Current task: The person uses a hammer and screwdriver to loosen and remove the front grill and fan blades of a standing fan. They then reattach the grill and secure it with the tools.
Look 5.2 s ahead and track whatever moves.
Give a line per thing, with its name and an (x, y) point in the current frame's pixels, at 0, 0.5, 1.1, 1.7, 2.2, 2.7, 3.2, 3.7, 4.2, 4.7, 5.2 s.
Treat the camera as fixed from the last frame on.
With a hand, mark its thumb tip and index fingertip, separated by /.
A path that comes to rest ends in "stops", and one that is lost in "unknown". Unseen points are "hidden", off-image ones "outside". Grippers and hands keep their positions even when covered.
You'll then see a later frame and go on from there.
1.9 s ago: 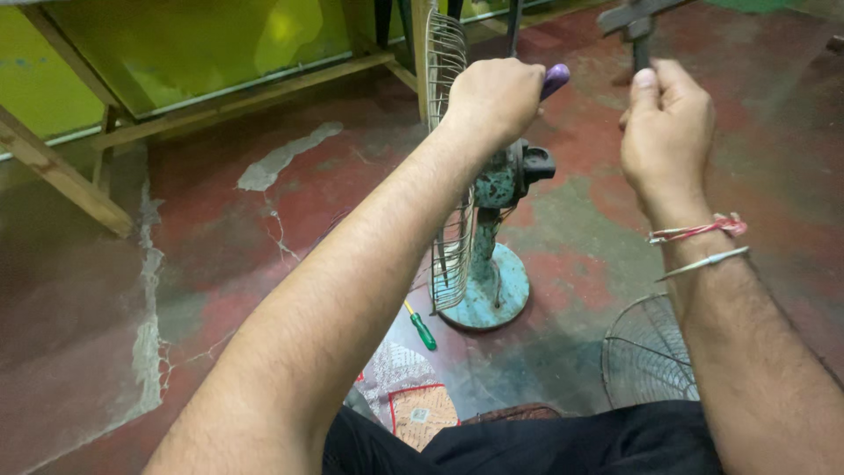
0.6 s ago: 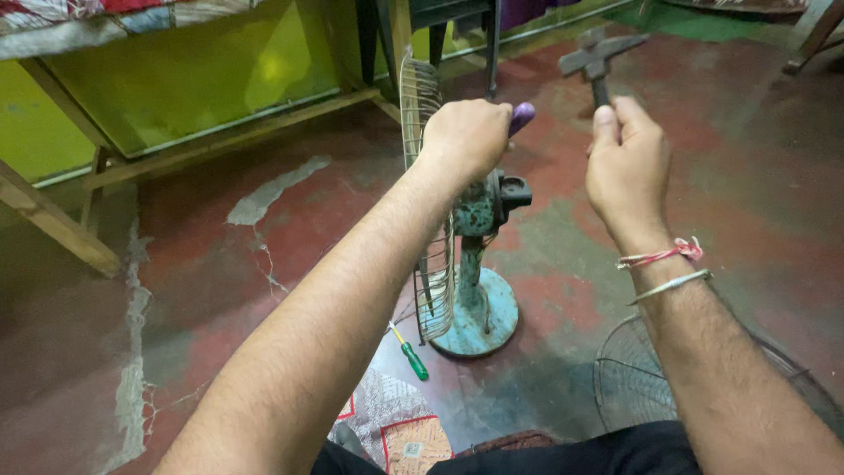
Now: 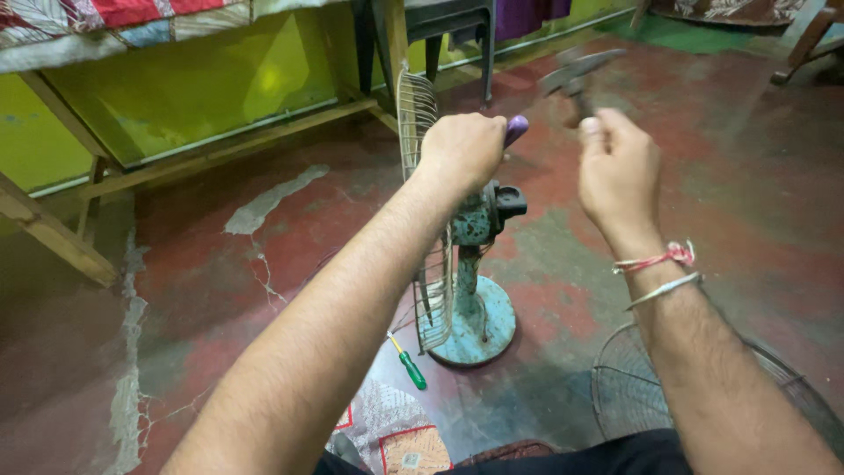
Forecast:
metal hammer with dark handle: (582, 103) (584, 110) (592, 105) (547, 111) (522, 112) (529, 117) (516, 132) (522, 132) (524, 121) (522, 123) (550, 126)
purple-handled screwdriver: (498, 139) (503, 141) (499, 142) (498, 153) (480, 173) (483, 172) (478, 180) (480, 181) (479, 176) (487, 171) (491, 161)
left hand: (506, 158)/(491, 141) (502, 145)/(494, 137) (504, 153)/(493, 140) (505, 160)/(495, 152) (419, 95)/(428, 87) (394, 132)/(406, 158) (424, 233)/(422, 235) (409, 246)/(406, 229) (452, 61)/(440, 59) (491, 173)/(482, 158) (494, 178)/(482, 154)
right hand: (591, 119)/(581, 123) (590, 125)/(581, 130) (596, 117)/(578, 123) (521, 129)/(524, 133) (507, 127)/(512, 137) (511, 133)/(522, 144) (504, 148)/(510, 157) (506, 148)/(513, 156) (508, 137)/(515, 147) (507, 137)/(517, 149) (552, 139)/(541, 151)

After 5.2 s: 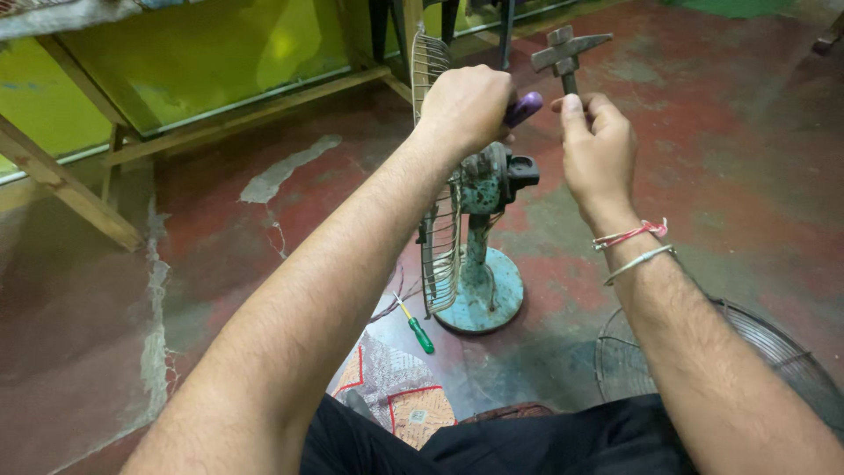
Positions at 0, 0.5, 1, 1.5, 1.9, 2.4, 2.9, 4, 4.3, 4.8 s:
metal hammer with dark handle: (568, 83) (582, 94) (584, 80) (582, 74) (601, 64) (582, 70) (575, 81) (581, 78) (582, 69) (598, 60)
purple-handled screwdriver: (505, 123) (507, 115) (505, 110) (503, 106) (501, 113) (502, 112) stops
right hand: (570, 98)/(558, 111) (584, 109)/(571, 124) (591, 98)/(585, 99) (589, 86)/(592, 85) (606, 71)/(600, 78) (585, 83)/(596, 100) (580, 100)/(576, 105) (585, 96)/(588, 95) (589, 90)/(591, 87) (608, 68)/(606, 75)

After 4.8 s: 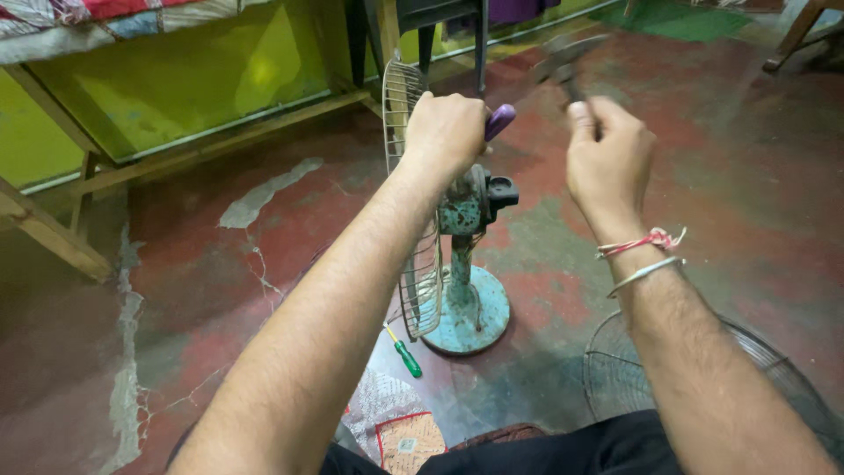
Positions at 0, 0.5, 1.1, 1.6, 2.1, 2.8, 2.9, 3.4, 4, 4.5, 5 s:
metal hammer with dark handle: (570, 88) (582, 86) (561, 100) (566, 98) (549, 111) (515, 103) (513, 103) (518, 108) (525, 114) (528, 117) (532, 120)
purple-handled screwdriver: (484, 133) (485, 133) (483, 134) (484, 135) (484, 135) (487, 134) (486, 137) (475, 157) (480, 160) (478, 165) (478, 166)
left hand: (487, 151)/(475, 134) (486, 151)/(474, 133) (488, 151)/(480, 135) (488, 154)/(479, 139) (485, 153)/(474, 139) (482, 145)/(471, 145) (480, 145)/(470, 144) (406, 46)/(402, 55) (395, 123)/(404, 146) (389, 130)/(389, 149) (409, 208)/(400, 198)
right hand: (579, 96)/(578, 102) (585, 96)/(580, 104) (567, 113)/(567, 115) (572, 105)/(578, 121) (552, 128)/(554, 135) (494, 113)/(498, 120) (495, 116)/(496, 119) (503, 120)/(505, 136) (507, 124)/(507, 139) (510, 128)/(511, 139) (513, 134)/(512, 145)

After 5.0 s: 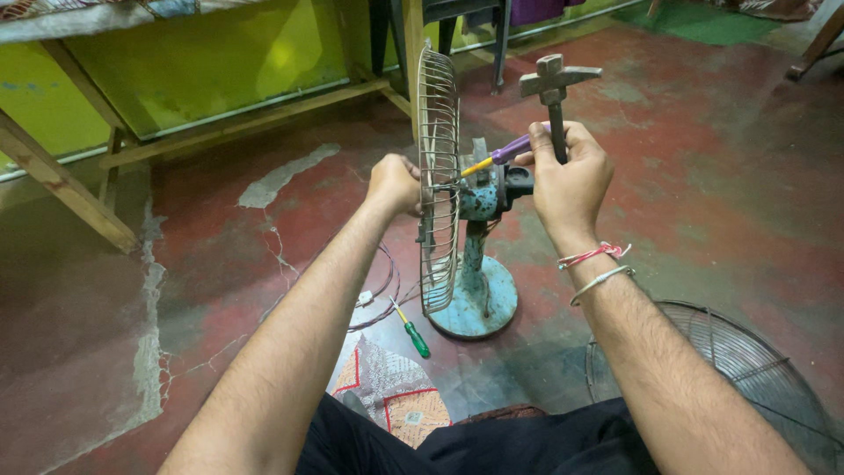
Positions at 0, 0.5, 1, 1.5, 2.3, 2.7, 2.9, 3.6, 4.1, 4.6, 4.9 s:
metal hammer with dark handle: (555, 113) (538, 118) (538, 112) (565, 110) (575, 128) (573, 124) (573, 119) (578, 131) (598, 110) (568, 106) (585, 90)
purple-handled screwdriver: (498, 156) (490, 157) (490, 154) (513, 138) (507, 136) (503, 131) (501, 131) (504, 126) (502, 126) stops
left hand: (425, 194)/(416, 184) (421, 217)/(417, 203) (488, 87)/(484, 85) (514, 158)/(500, 143) (508, 152)/(492, 133) (505, 150)/(490, 132) (504, 150)/(490, 132) (510, 141)/(500, 125) (505, 143)/(495, 128) stops
right hand: (535, 125)/(533, 136) (521, 126)/(522, 135) (520, 124)/(529, 129) (570, 123)/(554, 133) (580, 139)/(571, 143) (581, 136)/(570, 143) (581, 127)/(574, 135) (586, 140)/(572, 149) (605, 119)/(597, 132) (577, 121)/(571, 129) (593, 99)/(585, 120)

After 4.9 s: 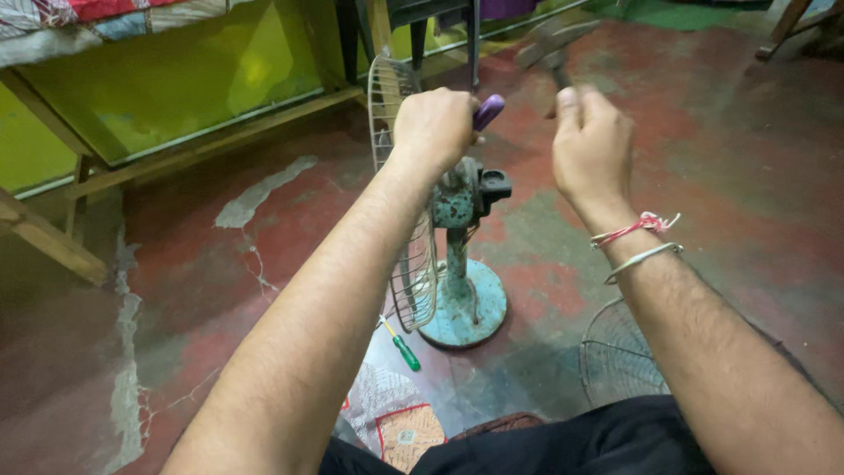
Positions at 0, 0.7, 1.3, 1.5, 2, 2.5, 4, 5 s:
metal hammer with dark handle: (559, 77) (565, 75) (553, 74) (536, 85) (556, 70) (560, 73) (540, 87) (572, 78)
right hand: (568, 85)/(562, 108) (571, 89)/(562, 114) (553, 92)/(551, 110) (547, 98)/(545, 116) (564, 84)/(565, 106) (569, 78)/(566, 105) (546, 100)/(548, 119) (574, 87)/(573, 109)

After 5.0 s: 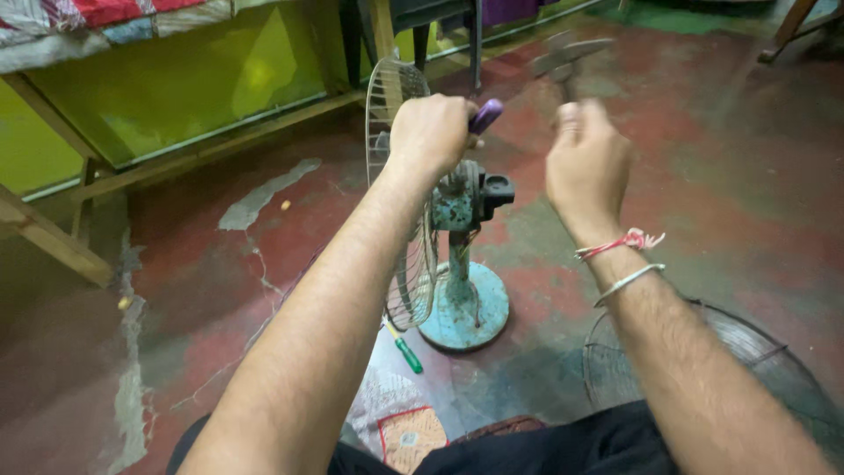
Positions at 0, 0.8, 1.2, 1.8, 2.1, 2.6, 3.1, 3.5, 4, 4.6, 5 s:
metal hammer with dark handle: (567, 90) (535, 107) (519, 106) (508, 134) (512, 136) (497, 129) (502, 121) (500, 125) (506, 129) (504, 131) (499, 130)
purple-handled screwdriver: (470, 129) (475, 135) (484, 148) (462, 172) (462, 170) (458, 169) (464, 167) (464, 168) (465, 171) (463, 171) (469, 165)
left hand: (478, 147)/(467, 133) (482, 146)/(472, 137) (482, 136)/(474, 126) (388, 128)/(398, 149) (412, 184)/(399, 174) (364, 104)/(360, 104) (452, 119)/(454, 106) (445, 102)/(450, 89) (397, 118)/(402, 123) (408, 64)/(411, 61) (462, 168)/(463, 136)
right hand: (569, 99)/(568, 120) (517, 114)/(523, 138) (496, 125)/(499, 133) (488, 142)/(501, 146) (492, 141)/(500, 144) (480, 136)/(492, 140) (490, 131)/(502, 139) (488, 136)/(503, 142) stops

